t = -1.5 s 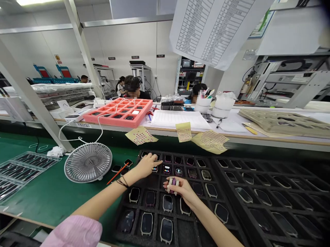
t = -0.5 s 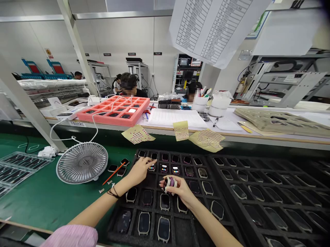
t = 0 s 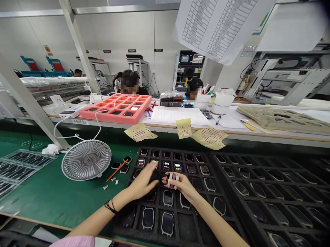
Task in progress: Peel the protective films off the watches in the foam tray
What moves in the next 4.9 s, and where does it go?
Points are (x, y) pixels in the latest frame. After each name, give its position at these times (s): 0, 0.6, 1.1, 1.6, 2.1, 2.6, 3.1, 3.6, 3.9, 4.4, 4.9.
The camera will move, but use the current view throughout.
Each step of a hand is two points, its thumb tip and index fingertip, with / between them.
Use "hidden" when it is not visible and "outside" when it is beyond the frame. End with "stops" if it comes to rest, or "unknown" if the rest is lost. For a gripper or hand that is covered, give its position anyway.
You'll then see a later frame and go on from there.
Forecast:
silver smartwatch: (170, 180) (165, 178) (158, 177) (151, 176) stops
purple smartwatch: (174, 179) (170, 179) (166, 179) stops
silver smartwatch: (209, 185) (209, 185) (209, 185) (207, 181) (196, 181) (190, 180) (188, 175) (159, 183) (160, 184) (155, 192) (142, 198)
purple smartwatch: (196, 183) (196, 183) (196, 183) (196, 183) (180, 180) (184, 180) (189, 179) (161, 186) (161, 187) (156, 197) (140, 202)
small white plastic piece: (113, 179) (113, 179) (113, 179) (113, 179) (113, 179) (115, 182) (115, 178) (153, 185) (154, 186) hidden hidden
left hand: (155, 180)/(158, 163) (168, 186)/(170, 172) (154, 180)/(160, 171) (185, 184)/(185, 177) (178, 192)/(185, 183) (114, 184)/(118, 181) (119, 179)/(118, 180) (156, 191)/(160, 193) (157, 193)/(159, 195) (155, 206)/(156, 197) (128, 183)/(126, 181)
right hand: (169, 180)/(166, 174) (179, 168)/(174, 171) (209, 176)/(210, 175) (206, 179)/(206, 173) (196, 178)/(195, 173) (189, 180)/(192, 174) (190, 171)/(188, 168) (163, 177)/(158, 176) (162, 178)/(159, 178) (157, 186)/(155, 186) (143, 193)/(142, 192)

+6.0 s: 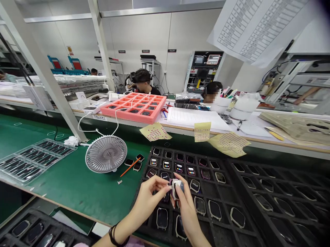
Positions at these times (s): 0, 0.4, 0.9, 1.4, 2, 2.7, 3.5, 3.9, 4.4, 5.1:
silver smartwatch: (177, 188) (180, 187) (185, 186) (188, 180) (187, 175) (189, 180) (192, 174) stops
purple smartwatch: (172, 190) (175, 189) hidden hidden (192, 172) (195, 179) (197, 173) stops
left hand: (170, 186)/(168, 186) (172, 184)/(171, 184) (179, 192)/(179, 178) (183, 189)/(189, 166) (188, 181)/(195, 169) (190, 188)/(199, 176) (189, 182)/(195, 166) (188, 181)/(195, 166) (188, 179)/(195, 166) (189, 178)/(195, 165)
right hand: (177, 183)/(174, 175) (181, 184)/(178, 175) (184, 184)/(184, 173) (187, 177)/(190, 162) (190, 176)/(187, 168) (191, 183)/(187, 176) (193, 176)/(189, 170) stops

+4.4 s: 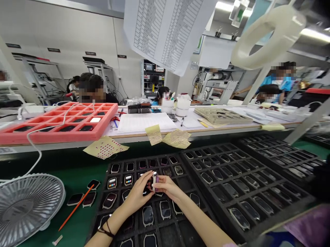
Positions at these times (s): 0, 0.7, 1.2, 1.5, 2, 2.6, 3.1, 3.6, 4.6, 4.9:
silver smartwatch: (153, 182) (156, 181) (156, 181) (156, 181) (155, 181) (154, 185) (161, 195) (173, 187) stops
purple smartwatch: (157, 180) (158, 179) (157, 179) (158, 179) (157, 179) (157, 181) (173, 174) (186, 180) hidden hidden
left hand: (151, 191)/(155, 173) (152, 189)/(155, 173) (151, 189)/(154, 172) (151, 189)/(155, 172) (151, 190)/(155, 172) (152, 191)/(157, 176) (163, 193)/(165, 174) (179, 186)/(178, 174) (167, 174)/(173, 176) (169, 176)/(174, 184)
right hand: (152, 186)/(151, 180) (153, 185)/(150, 180) (153, 186)/(151, 180) (153, 186)/(151, 180) (153, 186)/(150, 180) (152, 187)/(150, 181) (172, 170)/(167, 167) (183, 177)/(181, 173) (176, 186)/(171, 178) (176, 187)/(173, 179)

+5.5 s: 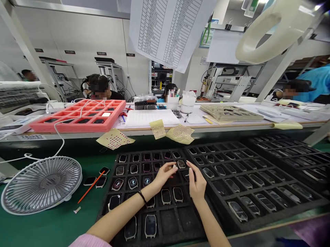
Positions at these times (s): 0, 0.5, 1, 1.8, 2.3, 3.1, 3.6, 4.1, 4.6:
orange stick tool: (91, 187) (91, 187) (97, 180) (90, 192) (94, 192) (99, 195) stops
purple smartwatch: (193, 176) (179, 174) (127, 181) stops
left hand: (177, 169)/(178, 165) (172, 182)/(175, 174) (90, 187)/(94, 185) (87, 195)/(93, 189) (89, 199)/(97, 195) (93, 203)/(99, 200) stops
right hand: (190, 171)/(187, 162) (181, 172)/(179, 164) (148, 173)/(144, 172) (117, 157)/(121, 159) (102, 163)/(112, 171) (92, 176)/(102, 184) (88, 183)/(98, 190) (87, 184)/(97, 191) (89, 180)/(100, 189)

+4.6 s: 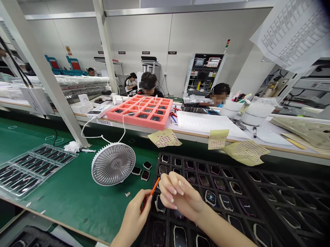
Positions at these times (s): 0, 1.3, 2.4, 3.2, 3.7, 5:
orange stick tool: (154, 189) (155, 190) (155, 191) (149, 193) (147, 194) (158, 186)
silver smartwatch: (165, 158) (165, 158) (165, 158) (165, 158) (164, 156) (166, 175)
left hand: (151, 197)/(156, 196) (153, 198)/(157, 197) (153, 199)/(157, 198) (147, 201)/(151, 201) (145, 202)/(148, 202) (157, 189)/(161, 196)
right hand: (179, 183)/(183, 194) (186, 184)/(188, 195) (184, 186)/(187, 197) (166, 158)/(165, 152) (162, 157)/(162, 150) (165, 167)/(160, 162)

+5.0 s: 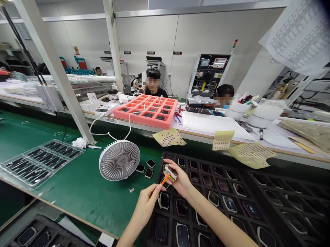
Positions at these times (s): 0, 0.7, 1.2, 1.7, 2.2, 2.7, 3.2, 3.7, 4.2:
orange stick tool: (162, 183) (164, 183) (158, 176) (140, 171) (137, 185) (142, 184) (161, 179) (166, 180) (164, 179)
silver smartwatch: (171, 172) (172, 175) (171, 175) (173, 165) (169, 156) stops
silver smartwatch: (181, 162) (181, 162) (181, 162) (181, 161) (181, 161) (181, 161) (172, 162) (173, 172) (171, 175)
left hand: (161, 185)/(165, 193) (163, 185)/(166, 194) (160, 178)/(159, 189) (147, 176)/(143, 185) (142, 187)/(136, 196) (142, 185)/(142, 192) (159, 181)/(162, 187) (165, 182)/(166, 193) (163, 180)/(164, 192)
right hand: (169, 165)/(164, 160) (168, 165)/(162, 164) (167, 165)/(164, 165) (171, 159)/(168, 158) (169, 155)/(167, 150) (178, 160)/(178, 152) (174, 159)/(171, 156) (169, 162)/(171, 168) (167, 163)/(170, 175)

